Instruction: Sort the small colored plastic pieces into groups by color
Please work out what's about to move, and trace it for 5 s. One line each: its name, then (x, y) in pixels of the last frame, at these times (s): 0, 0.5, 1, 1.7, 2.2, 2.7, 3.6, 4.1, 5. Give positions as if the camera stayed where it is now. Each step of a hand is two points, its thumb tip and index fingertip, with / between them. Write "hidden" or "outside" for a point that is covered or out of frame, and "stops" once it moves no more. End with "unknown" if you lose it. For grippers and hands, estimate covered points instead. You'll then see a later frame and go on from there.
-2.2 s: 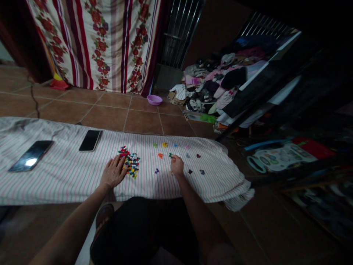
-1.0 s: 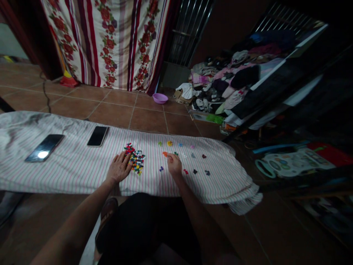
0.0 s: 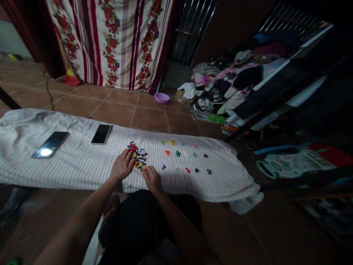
small lime green plastic piece: (142, 170) (145, 169) (153, 161) (165, 143) stops
left hand: (133, 162)/(134, 153) (130, 161)/(132, 155) (130, 159)/(131, 155) (132, 161)/(132, 159) (132, 161)/(132, 158) (132, 161)/(132, 157) (132, 161)/(132, 160) (131, 160)/(133, 159) (112, 157)/(114, 153)
right hand: (143, 171)/(142, 172) (147, 169)/(145, 170) (154, 163)/(151, 162) (167, 146)/(165, 144) (167, 145)/(164, 143) (166, 146)/(162, 143) (146, 170)/(142, 168) stops

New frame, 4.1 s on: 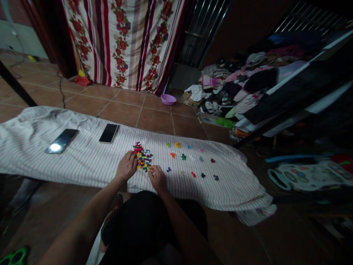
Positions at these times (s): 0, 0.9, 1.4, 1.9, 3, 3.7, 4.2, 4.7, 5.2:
smartphone with glossy blue-black screen: (62, 141) (62, 141) (63, 140) (63, 132) (66, 141) stops
small yellow plastic piece: (149, 169) (150, 169) (150, 168) (150, 168) hidden (179, 146) stops
left hand: (137, 161)/(138, 160) (118, 157)/(120, 152) (75, 145)/(52, 141) (66, 138)/(57, 130) (131, 163)/(133, 159) (132, 162)/(131, 157) stops

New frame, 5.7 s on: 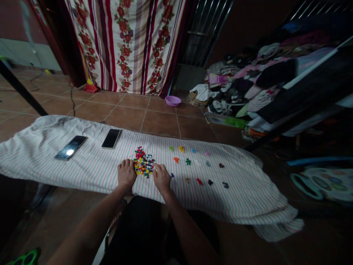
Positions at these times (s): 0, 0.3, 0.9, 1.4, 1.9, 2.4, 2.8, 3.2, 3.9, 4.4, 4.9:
small red plastic piece: hidden (153, 168) (153, 169) (156, 169) (168, 163) (195, 173) (198, 180) stops
right hand: (155, 170)/(153, 164) (155, 170)/(153, 168) (155, 170)/(153, 169) (157, 171)/(155, 169) (169, 166)/(167, 164) (198, 176)/(193, 172) (202, 182)/(197, 179) (199, 182)/(195, 178) (197, 182)/(193, 181) (198, 181)/(195, 178) (183, 174)/(178, 171)

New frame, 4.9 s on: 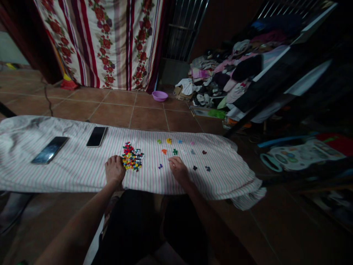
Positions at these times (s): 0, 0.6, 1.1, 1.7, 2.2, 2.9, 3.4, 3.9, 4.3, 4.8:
small green plastic piece: hidden hidden (142, 153) (143, 154) (153, 152) (177, 152) stops
right hand: (171, 164)/(166, 161) (145, 161)/(140, 158) (144, 156)/(143, 154) (144, 156)/(145, 156) (154, 154)/(153, 152) (179, 153)/(176, 150) (180, 154)/(176, 149) (153, 156)/(148, 154) (144, 162)/(141, 159) (144, 162)/(142, 159)

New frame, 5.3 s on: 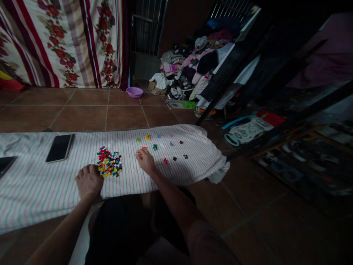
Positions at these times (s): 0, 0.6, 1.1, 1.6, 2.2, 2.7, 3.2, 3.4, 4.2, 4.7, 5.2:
small white plastic piece: (136, 154) (163, 147) stops
small black plastic piece: hidden hidden hidden hidden hidden hidden hidden (120, 165) (129, 159) (170, 153) (175, 157)
right hand: (138, 155)/(136, 154) (164, 148)/(161, 146) (164, 147)/(161, 143) (163, 147)/(161, 145) (164, 147)/(162, 145) (153, 148)/(149, 145) (123, 168)/(117, 168) (122, 169)/(118, 169) (131, 162)/(128, 160) (173, 155)/(168, 152) (178, 159)/(173, 155)

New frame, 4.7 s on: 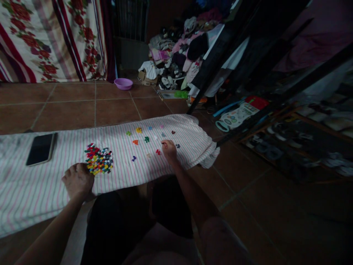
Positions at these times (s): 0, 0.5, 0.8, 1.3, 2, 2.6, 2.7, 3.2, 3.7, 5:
small black plastic piece: (162, 144) (167, 148) stops
right hand: (165, 146)/(160, 143) (171, 149)/(166, 146) (170, 150)/(164, 147) (167, 151)/(164, 148) (166, 150)/(165, 146) (162, 145)/(159, 142) (154, 146)/(150, 144) (114, 168)/(109, 167) (109, 170)/(105, 169) (105, 173)/(104, 172)

